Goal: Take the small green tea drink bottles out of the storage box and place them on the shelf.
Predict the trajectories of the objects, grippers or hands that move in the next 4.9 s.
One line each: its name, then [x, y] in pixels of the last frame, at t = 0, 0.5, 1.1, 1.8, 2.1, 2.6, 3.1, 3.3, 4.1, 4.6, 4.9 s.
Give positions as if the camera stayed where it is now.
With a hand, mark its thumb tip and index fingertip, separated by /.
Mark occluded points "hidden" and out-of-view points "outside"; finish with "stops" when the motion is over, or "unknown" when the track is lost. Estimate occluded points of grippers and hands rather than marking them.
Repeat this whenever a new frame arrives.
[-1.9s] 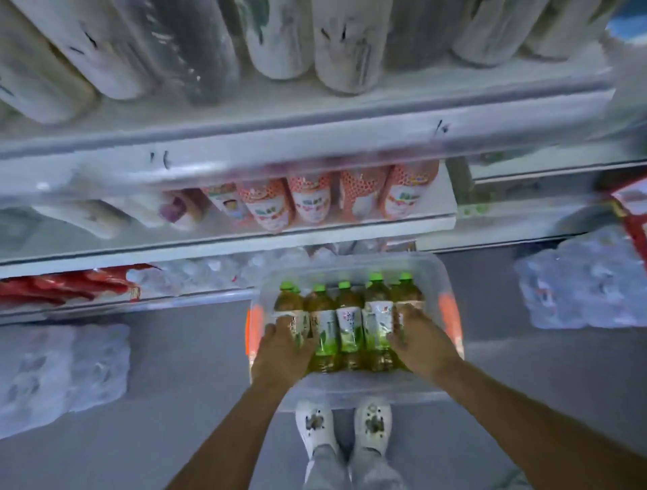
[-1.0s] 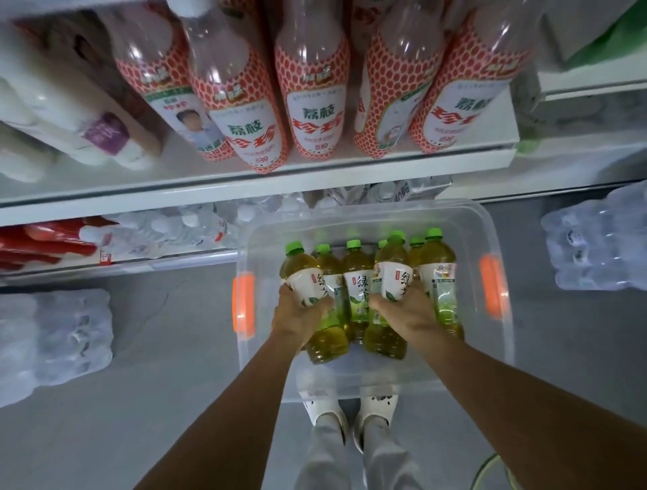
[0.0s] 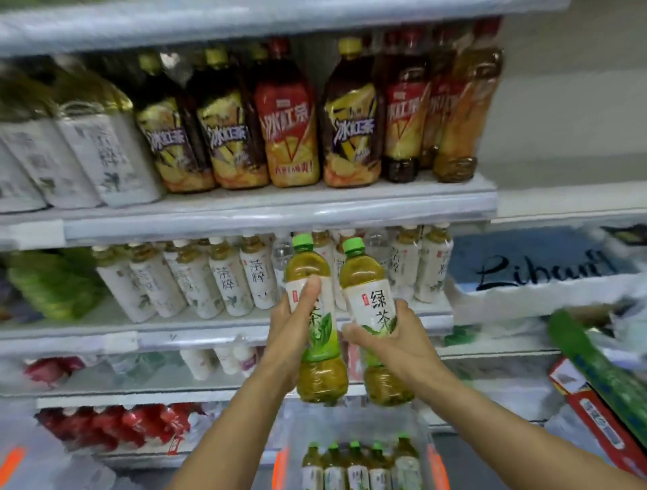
small green tea bottle: [314, 318] [246, 121] outside outside outside outside outside outside outside stops
small green tea bottle: [373, 320] [329, 103] outside outside outside stops
left hand: [326, 279]/[321, 280] [239, 25]/[271, 77] outside outside outside outside outside outside outside [352, 254]/[331, 221] [353, 378]/[338, 347]
right hand: [341, 330]/[370, 307] [271, 91]/[321, 80] outside outside outside outside outside outside outside [380, 268]/[383, 234] [392, 379]/[393, 357]

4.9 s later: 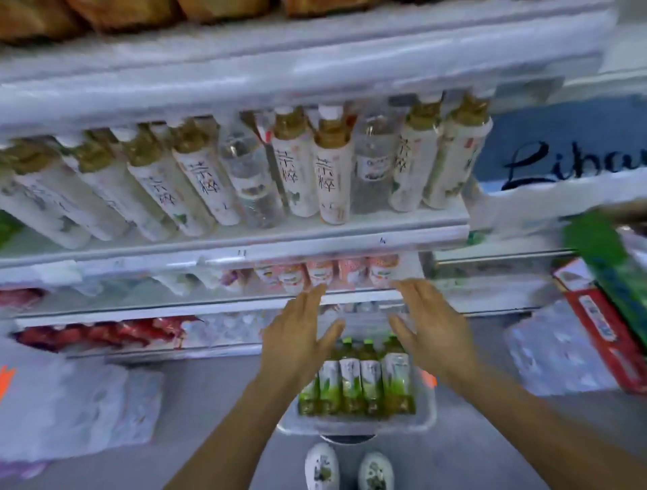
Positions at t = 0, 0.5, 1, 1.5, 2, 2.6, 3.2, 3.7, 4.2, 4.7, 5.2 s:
small green tea bottle: [308, 389] [308, 389] [312, 364] [316, 365] [286, 357] hidden hidden hidden hidden hidden hidden
small green tea bottle: [397, 374] [397, 374] [388, 361] [376, 376] [363, 339] hidden hidden hidden hidden hidden hidden
left hand: [341, 314]/[322, 277] [324, 396]/[311, 384] [319, 387]/[299, 376] [326, 374]/[318, 375] [316, 350]/[316, 321] unknown
right hand: [389, 312]/[391, 285] [393, 389]/[406, 373] [384, 385]/[412, 364] [367, 386]/[392, 378] [348, 345]/[371, 331] [285, 8]/outside unknown

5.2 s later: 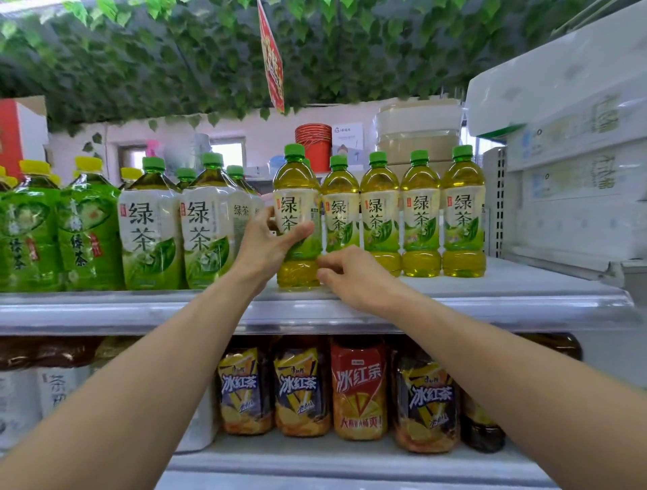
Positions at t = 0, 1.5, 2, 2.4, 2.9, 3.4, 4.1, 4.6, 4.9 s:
small green tea bottle: outside outside outside outside outside outside outside [277, 285] [273, 264]
small green tea bottle: outside outside outside outside outside outside outside [391, 250] [363, 192]
left hand: [313, 223]/[297, 211] outside outside outside outside outside outside [300, 275]/[269, 272] [287, 245]/[265, 253]
right hand: [317, 268]/[317, 267] outside outside outside outside outside outside [352, 279]/[383, 242] [330, 214]/[367, 189]

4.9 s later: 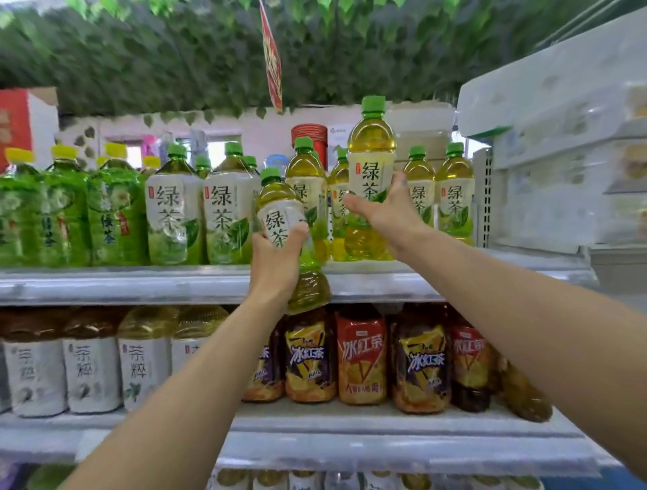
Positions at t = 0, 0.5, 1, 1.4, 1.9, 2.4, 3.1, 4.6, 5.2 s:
small green tea bottle: [290, 240] [292, 242] [300, 214] [401, 157] [394, 199] [392, 197] [402, 187] stops
small green tea bottle: [370, 179] [350, 200] stops
left hand: [304, 223]/[281, 232] [303, 222]/[283, 230] [314, 202]/[290, 197] [329, 197]/[282, 176] [321, 233]/[281, 205] [322, 232]/[281, 202] [348, 335]/[319, 291] outside outside
right hand: [342, 197]/[373, 177] [328, 215]/[353, 202] [304, 281]/[317, 254] [366, 213]/[394, 185] [377, 241]/[392, 223] [381, 239]/[402, 214] [408, 342]/[420, 300] outside outside

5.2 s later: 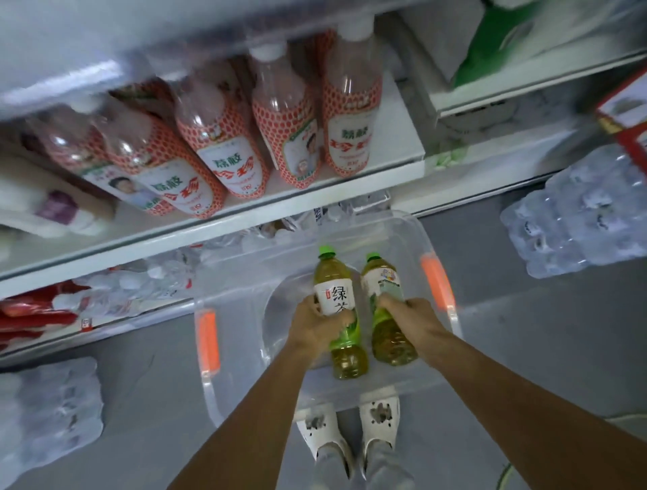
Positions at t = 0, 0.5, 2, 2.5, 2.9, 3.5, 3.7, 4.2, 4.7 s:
small green tea bottle: [338, 310] [240, 245] hidden hidden hidden hidden hidden hidden hidden
small green tea bottle: [385, 307] [422, 264] hidden hidden hidden hidden hidden hidden hidden
left hand: [352, 319]/[340, 303] [249, 263]/[239, 219] unknown
right hand: [377, 298]/[384, 314] [359, 269]/[360, 259] unknown

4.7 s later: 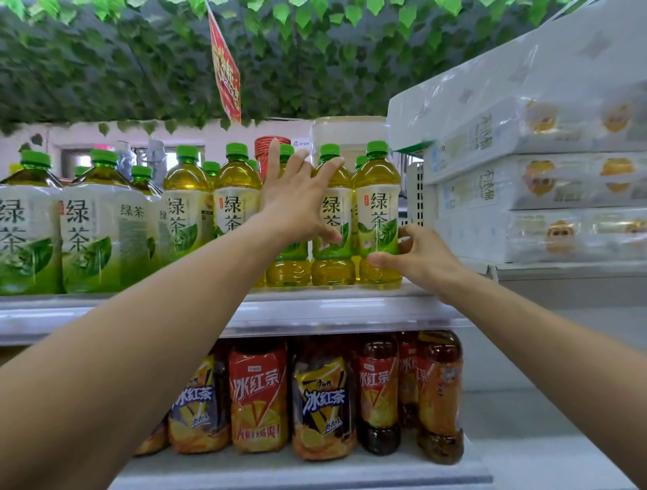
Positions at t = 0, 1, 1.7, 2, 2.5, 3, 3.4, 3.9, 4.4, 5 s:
small green tea bottle: [189, 209] [189, 209] [189, 209] [189, 209] [189, 209] [189, 209] [184, 220] [201, 220] [204, 219] [198, 218]
small green tea bottle: [288, 219] [288, 219] [288, 219] [288, 219] [288, 219] [274, 220] [283, 219] stops
small green tea bottle: [332, 215] [332, 215] [313, 219] [319, 219] [327, 217] stops
left hand: [346, 235]/[340, 152] [296, 221]/[281, 138] [299, 250]/[300, 161] [300, 250]/[301, 163] [250, 251]/[249, 156] [255, 250]/[250, 161] [205, 249]/[155, 183] [219, 260]/[185, 214] [226, 260]/[183, 216] [214, 260]/[174, 216]
right hand: [363, 258]/[377, 237] [353, 245]/[364, 228] [305, 176]/[315, 147] [306, 175]/[316, 145] [261, 184]/[274, 140] [266, 196]/[275, 146] [241, 186]/[255, 124] [222, 207]/[237, 146] [345, 216]/[394, 203] [355, 259]/[382, 241]

